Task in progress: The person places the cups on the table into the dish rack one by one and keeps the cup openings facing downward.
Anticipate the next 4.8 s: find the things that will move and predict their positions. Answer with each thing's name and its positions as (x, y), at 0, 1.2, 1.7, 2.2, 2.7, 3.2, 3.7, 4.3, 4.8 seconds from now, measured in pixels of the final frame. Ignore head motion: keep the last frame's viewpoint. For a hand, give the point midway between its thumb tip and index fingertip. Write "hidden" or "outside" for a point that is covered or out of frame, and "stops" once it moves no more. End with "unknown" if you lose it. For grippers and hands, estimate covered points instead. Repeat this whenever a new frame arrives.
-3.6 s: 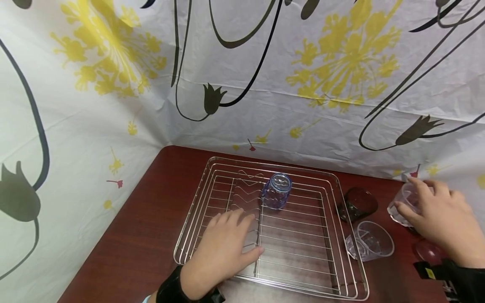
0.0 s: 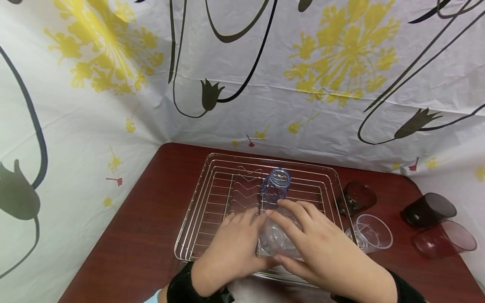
left hand: (276, 237) (268, 235) (266, 233) (266, 229) (269, 228) (275, 227) (284, 230) (292, 234) (291, 232)
right hand: (273, 236) (278, 237) (282, 236) (286, 229) (286, 230) (288, 227) (286, 229) (282, 233) (288, 231)

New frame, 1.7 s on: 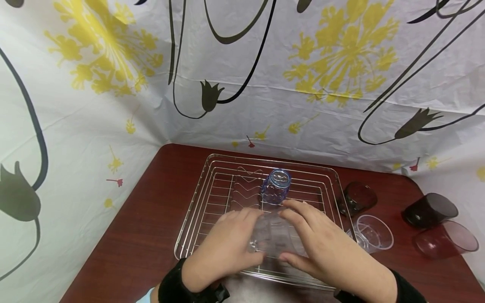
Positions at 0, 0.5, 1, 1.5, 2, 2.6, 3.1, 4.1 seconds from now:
clear plastic cup: (275, 232) (274, 229) (274, 228) (274, 227) (273, 229) (274, 231) (274, 229) (282, 213)
left hand: (265, 234) (266, 230) (269, 228) (275, 227) (283, 231) (291, 235) (290, 233) (297, 212)
right hand: (282, 237) (285, 230) (286, 231) (288, 228) (286, 230) (282, 234) (287, 231) (316, 227)

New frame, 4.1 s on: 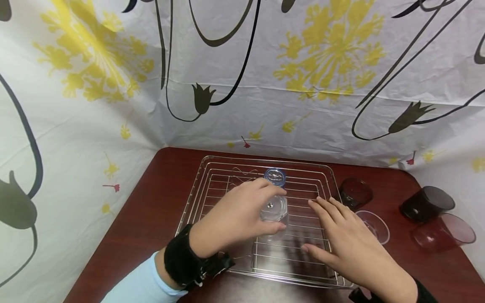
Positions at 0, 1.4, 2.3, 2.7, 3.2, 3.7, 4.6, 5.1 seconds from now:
clear plastic cup: (273, 211) (302, 196) (307, 192) (307, 192) (308, 192) (307, 192) (306, 191) (302, 193)
left hand: (288, 210) (320, 191) (325, 187) (325, 187) (325, 187) (323, 187) (322, 185) (312, 188)
right hand: (308, 224) (326, 233) (330, 235) (331, 236) (333, 237) (333, 237) (331, 237) (322, 231)

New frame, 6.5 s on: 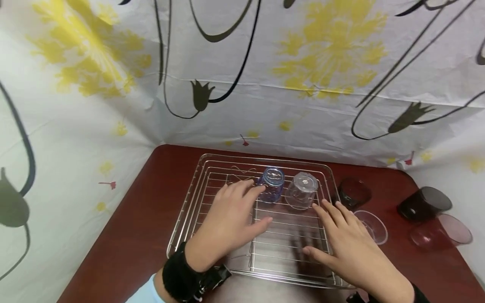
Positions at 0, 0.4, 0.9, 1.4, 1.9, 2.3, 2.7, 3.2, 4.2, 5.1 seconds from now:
clear plastic cup: (370, 228) (370, 228) (370, 228) (370, 228) (370, 228) (370, 228) (370, 228) (370, 228) (358, 231) (367, 233)
left hand: (271, 205) (263, 212) (260, 222) (262, 224) (262, 223) (263, 223) (264, 225) stops
right hand: (311, 227) (311, 226) (321, 224) (344, 217) (365, 217) (367, 222) (364, 225) (360, 226) (357, 223) (364, 224)

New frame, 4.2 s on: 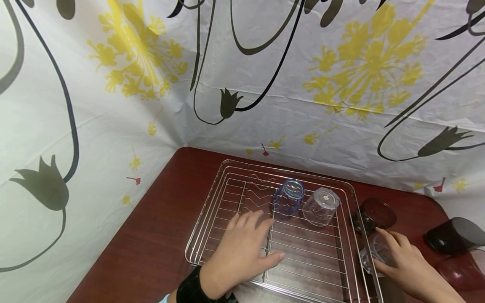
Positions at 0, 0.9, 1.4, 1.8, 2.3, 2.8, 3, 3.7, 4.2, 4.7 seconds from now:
clear plastic cup: (379, 254) (388, 259) (393, 255) (395, 253) (385, 261) hidden hidden hidden hidden (330, 264)
right hand: (378, 246) (387, 247) (395, 242) (398, 237) (390, 237) (386, 232) (383, 232) (350, 234) (337, 233) (320, 232)

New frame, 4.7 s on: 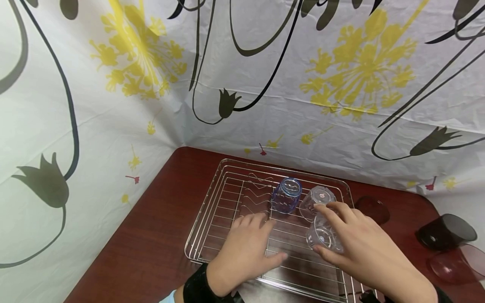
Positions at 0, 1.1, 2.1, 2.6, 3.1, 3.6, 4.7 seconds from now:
clear plastic cup: (327, 235) (302, 237) (290, 240) (288, 238) (289, 237) (293, 236) (291, 232)
left hand: (284, 239) (285, 242) (282, 244) (279, 239) (292, 237) (300, 234) (300, 229)
right hand: (317, 228) (295, 232) (292, 239) (300, 239) (302, 238) (304, 239) (317, 230)

